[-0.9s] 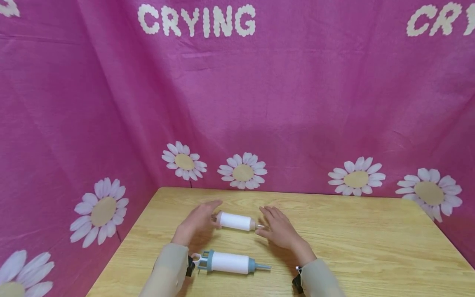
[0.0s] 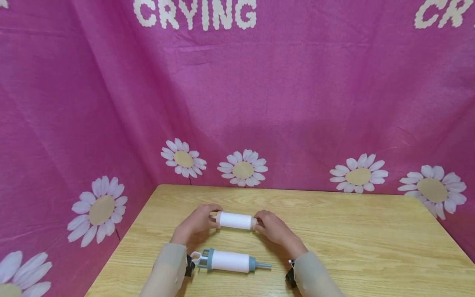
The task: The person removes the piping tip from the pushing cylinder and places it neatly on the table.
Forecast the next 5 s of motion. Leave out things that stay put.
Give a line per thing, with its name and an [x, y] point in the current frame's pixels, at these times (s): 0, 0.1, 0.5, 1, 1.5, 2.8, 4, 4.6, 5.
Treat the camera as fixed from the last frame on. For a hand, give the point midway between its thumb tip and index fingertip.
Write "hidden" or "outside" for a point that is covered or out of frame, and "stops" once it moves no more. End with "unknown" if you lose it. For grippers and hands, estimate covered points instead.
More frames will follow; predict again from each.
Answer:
white piping cylinder with pink plunger: [235, 220] [235, 219] [238, 216] [243, 218] [260, 219] [285, 224] stops
pink screw ring: [254, 223] [254, 221] [258, 216] [264, 218] [282, 221] [308, 226] stops
thin pink piping tip: [265, 220] [265, 219] [266, 217] [274, 220] [293, 222] hidden [317, 227] stops
left hand: [226, 216] [226, 214] [228, 210] [232, 213] [248, 214] [271, 219] stops
right hand: [256, 221] [255, 219] [259, 214] [265, 216] [282, 217] [310, 216] [304, 223] [310, 214] [306, 222]

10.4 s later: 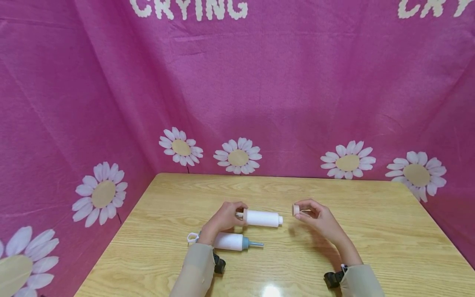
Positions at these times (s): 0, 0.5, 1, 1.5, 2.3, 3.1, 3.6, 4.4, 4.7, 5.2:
pink screw ring: [296, 210] [295, 210] [294, 211] [291, 211] [285, 210] [280, 208] [280, 210] stops
thin pink piping tip: [305, 210] [305, 211] [304, 211] [300, 212] [294, 211] [288, 212] [287, 213] [285, 214] [280, 212] [278, 211]
left hand: [251, 213] [251, 209] [258, 206] [271, 204] [285, 208] [280, 205] stops
right hand: [296, 207] [295, 207] [294, 207] [291, 208] [286, 209] [293, 208] [291, 210] [289, 209] [283, 208] [282, 209]

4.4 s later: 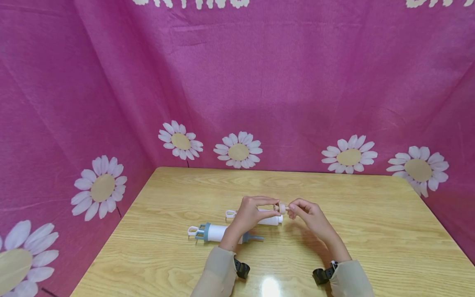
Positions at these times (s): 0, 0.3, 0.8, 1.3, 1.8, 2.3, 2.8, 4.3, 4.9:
pink screw ring: [282, 209] [282, 208] [283, 207] [286, 206] [298, 206] [305, 207] [318, 209] [348, 214] [346, 219]
thin pink piping tip: [286, 210] [281, 208] [279, 206] [277, 206] [271, 205] [272, 205] [284, 208] [311, 213] [312, 214]
left hand: [281, 205] [281, 204] [280, 204] [276, 205] [270, 204] [272, 204] [283, 206] [310, 211] [311, 212]
right hand: [290, 204] [284, 203] [283, 204] [286, 204] [298, 202] [305, 203] [319, 205] [345, 209] [341, 215]

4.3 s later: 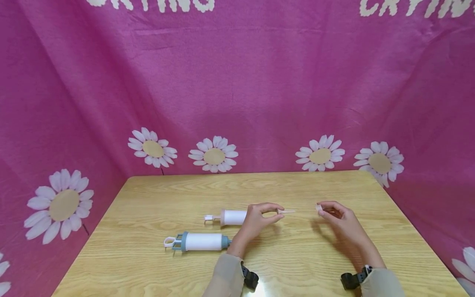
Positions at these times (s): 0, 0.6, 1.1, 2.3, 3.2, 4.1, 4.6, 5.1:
pink screw ring: [320, 210] [319, 215] [320, 219] stops
thin pink piping tip: [286, 212] [286, 213] [287, 214] [295, 219] stops
left hand: [285, 209] [285, 211] [286, 211] [294, 218] [292, 220] [292, 220] [292, 206] [274, 207]
right hand: [318, 205] [315, 211] [315, 215] [316, 216] [317, 215] [316, 215] [320, 206] [293, 208]

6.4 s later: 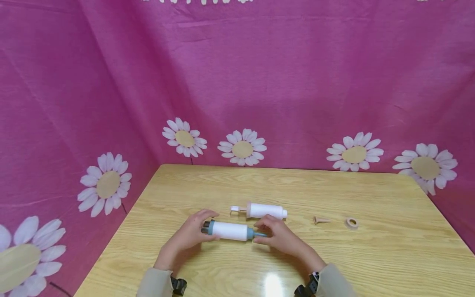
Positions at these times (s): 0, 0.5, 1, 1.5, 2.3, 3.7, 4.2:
white piping cylinder with blue ends: [230, 231] [229, 231] [232, 230] [243, 228] [279, 232] [282, 236] [281, 235]
left hand: [224, 222] [220, 226] [222, 225] [231, 224] [265, 226] [267, 230] [267, 229]
right hand: [256, 230] [252, 231] [255, 228] [265, 227] [303, 231] stops

